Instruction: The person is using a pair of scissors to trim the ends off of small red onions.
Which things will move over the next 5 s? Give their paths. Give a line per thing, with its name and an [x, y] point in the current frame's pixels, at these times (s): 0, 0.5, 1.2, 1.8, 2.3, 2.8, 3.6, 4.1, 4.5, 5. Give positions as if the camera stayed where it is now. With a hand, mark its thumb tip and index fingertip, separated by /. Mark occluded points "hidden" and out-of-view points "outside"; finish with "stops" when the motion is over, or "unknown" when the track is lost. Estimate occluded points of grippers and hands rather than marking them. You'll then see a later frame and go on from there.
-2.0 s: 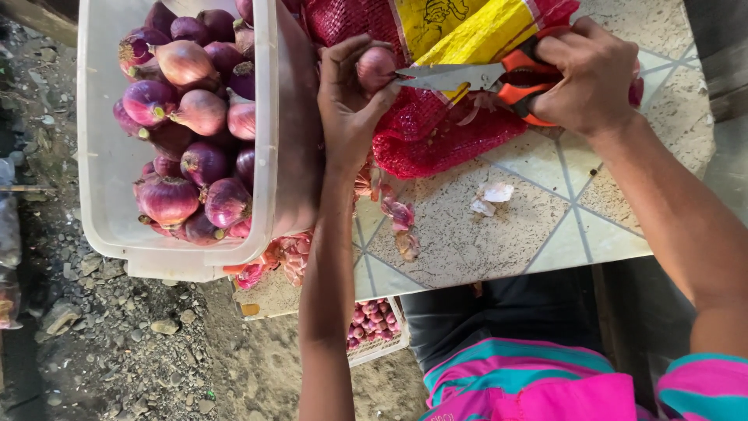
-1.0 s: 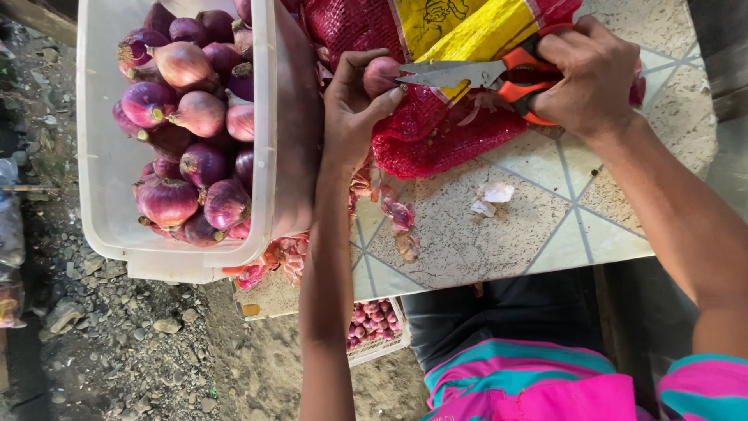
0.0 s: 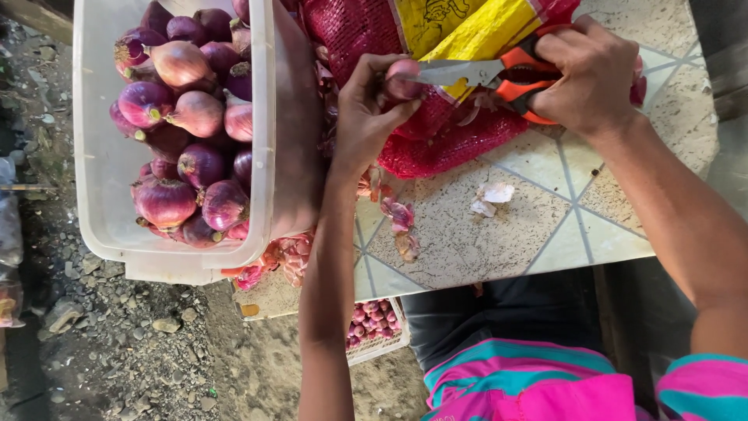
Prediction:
small red onion: [403, 80] [397, 78] [382, 69] [382, 63] [394, 73] [393, 71] [383, 63] [377, 60] [387, 66] [388, 65]
left hand: [422, 102]/[408, 65] [414, 97]/[385, 57] [399, 90]/[373, 31] [395, 85]/[374, 45] [404, 94]/[390, 50] [405, 94]/[387, 49] [394, 83]/[373, 53] [383, 74]/[369, 58] [395, 81]/[379, 63] [397, 84]/[376, 60]
right hand: [533, 61]/[539, 60] [536, 60]/[544, 59] [537, 62]/[543, 63] [537, 60]/[543, 63] [536, 62]/[545, 66] [525, 49]/[538, 53] [517, 64]/[536, 63] [524, 59]/[535, 55] [532, 49]/[539, 59] [534, 55]/[546, 53]

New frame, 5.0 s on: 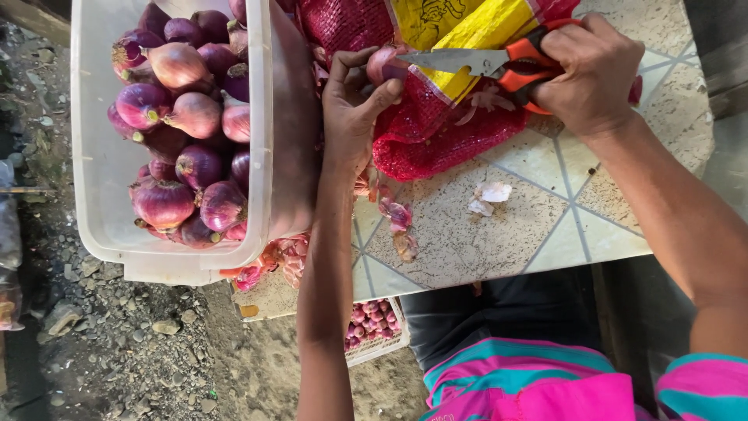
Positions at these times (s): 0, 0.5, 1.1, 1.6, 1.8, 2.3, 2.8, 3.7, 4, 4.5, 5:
orange-handled scissors: [496, 63] [514, 40] [512, 42] [497, 57] [497, 58] [497, 60] [497, 62] [494, 64] stops
small red onion: [387, 67] [393, 70] [367, 56] [382, 59] [383, 60] [379, 60] [383, 69] [386, 71] [384, 70] [380, 65] [376, 73]
left hand: [396, 86]/[375, 62] [403, 94]/[383, 57] [370, 76]/[354, 33] [387, 84]/[364, 39] [385, 83]/[370, 43] [378, 83]/[364, 40] [378, 84]/[378, 49] [386, 89]/[378, 48] [387, 91]/[374, 49] [379, 85]/[368, 45] [371, 83]/[378, 48]
right hand: [533, 56]/[545, 54] [520, 38]/[565, 54] [527, 41]/[553, 54] [535, 56]/[543, 51] [532, 58]/[543, 53] [530, 55]/[541, 52] [532, 57]/[543, 54] [531, 52]/[539, 58] [532, 52]/[540, 59] [526, 56]/[539, 55] [534, 61]/[541, 59]

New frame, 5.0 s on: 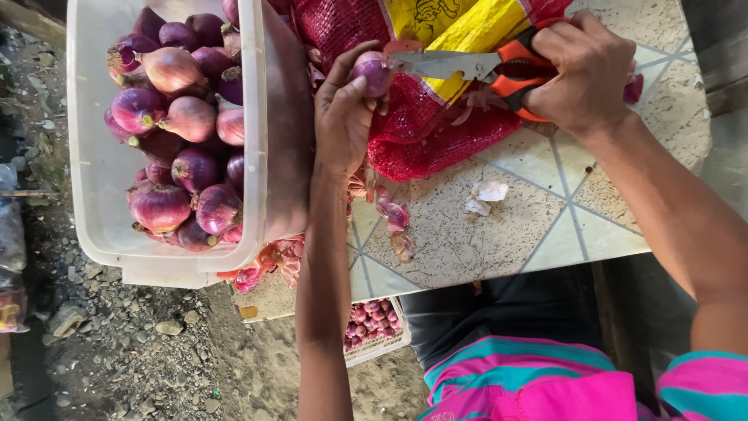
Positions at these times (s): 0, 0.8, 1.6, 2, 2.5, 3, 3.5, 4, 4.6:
orange-handled scissors: [486, 67] [495, 54] [486, 66] [483, 70] [484, 69] [487, 70] [483, 73] [482, 74] [491, 63]
small red onion: [372, 74] [373, 67] [374, 68] [385, 75] [387, 77] [377, 72] stops
left hand: [366, 84]/[372, 49] [382, 90]/[359, 47] [394, 81]/[366, 40] [407, 86]/[380, 49] [410, 95]/[378, 57] [403, 84]/[369, 48] stops

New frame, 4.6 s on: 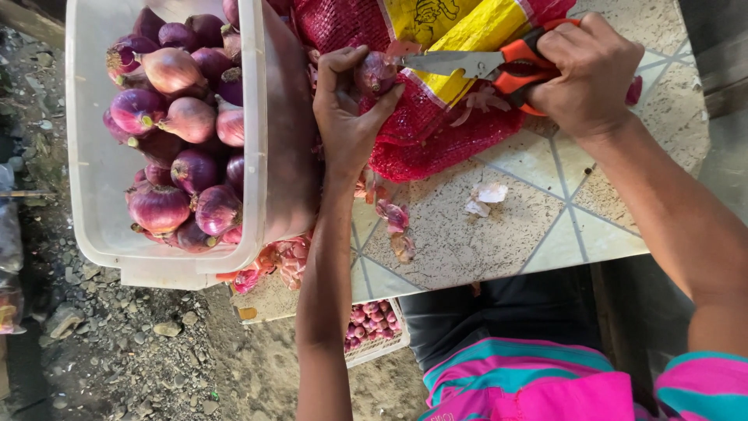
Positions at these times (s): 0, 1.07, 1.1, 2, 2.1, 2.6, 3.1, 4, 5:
small red onion: [376, 72] [373, 72] [373, 72] [374, 77] [374, 76] [376, 79] [377, 77] [378, 76] [357, 63]
left hand: [401, 86]/[364, 56] [400, 85]/[363, 55] [400, 86]/[363, 55] [403, 86]/[364, 66] [402, 85]/[364, 67] [403, 86]/[363, 65] [404, 84]/[369, 57] [403, 84]/[370, 52] [371, 75]/[353, 37]
right hand: [542, 61]/[547, 56] [527, 68]/[539, 62] [527, 69]/[539, 63] [530, 61]/[533, 51] [533, 63]/[536, 54] [538, 61]/[543, 53] [524, 59]/[534, 63] [524, 58]/[535, 58] [537, 54]/[545, 55]

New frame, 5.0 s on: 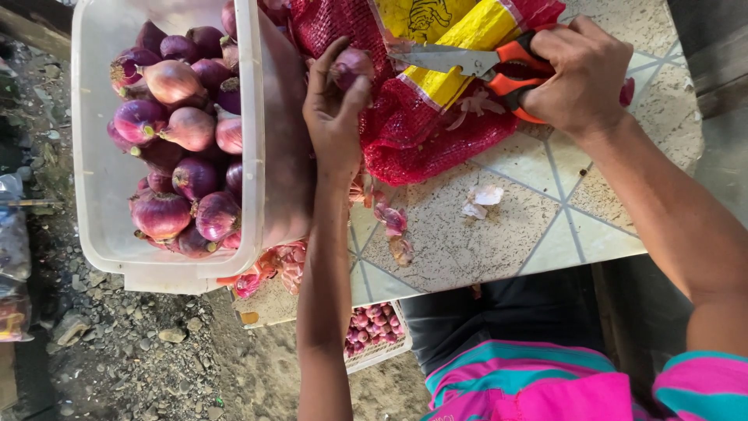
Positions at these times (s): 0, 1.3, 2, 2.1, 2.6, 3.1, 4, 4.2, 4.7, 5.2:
orange-handled scissors: [486, 64] [485, 60] [485, 60] [485, 60] [485, 63] [485, 63] [474, 84] stops
small red onion: [352, 70] [347, 73] [350, 77] [352, 81] [356, 80] [350, 88] [372, 95] [372, 94] [373, 93] [381, 94]
left hand: [365, 82]/[347, 45] [343, 87]/[339, 48] [343, 82]/[348, 50] [344, 86]/[349, 43] [353, 81]/[353, 51] [353, 90]/[351, 73] [405, 103]/[376, 72] [406, 103]/[376, 72] [404, 101]/[378, 70] [411, 102]/[393, 68]
right hand: [529, 58]/[537, 59] [532, 65]/[537, 64] [533, 68]/[538, 66] [533, 67]/[538, 65] [533, 63]/[538, 69] [535, 68]/[539, 71] [480, 87]/[521, 84] [492, 80]/[519, 79] [518, 73]/[529, 84] [496, 78]/[518, 76]

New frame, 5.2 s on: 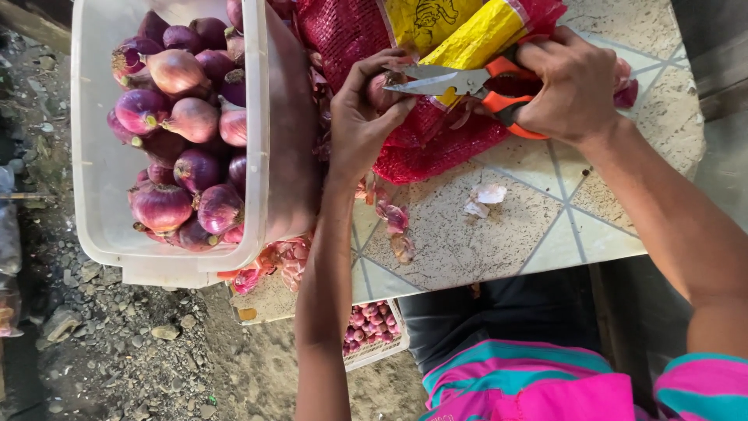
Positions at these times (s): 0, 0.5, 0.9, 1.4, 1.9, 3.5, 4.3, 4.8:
orange-handled scissors: [478, 82] [476, 81] [485, 72] [480, 78] [478, 84] [481, 82] [489, 56] [486, 59]
left hand: [416, 100]/[399, 65] [410, 99]/[393, 64] [410, 98]/[388, 52] [409, 99]/[386, 67] [418, 108]/[397, 72] [411, 103]/[390, 66] [322, 47]/[313, 33] [292, 71]/[256, 41]
right hand: [500, 78]/[522, 76] [527, 80]/[531, 82] [533, 67]/[536, 79] [500, 79]/[524, 69] [481, 94]/[521, 70] [505, 73]/[532, 88] [532, 61]/[538, 60] [534, 62]/[537, 59]

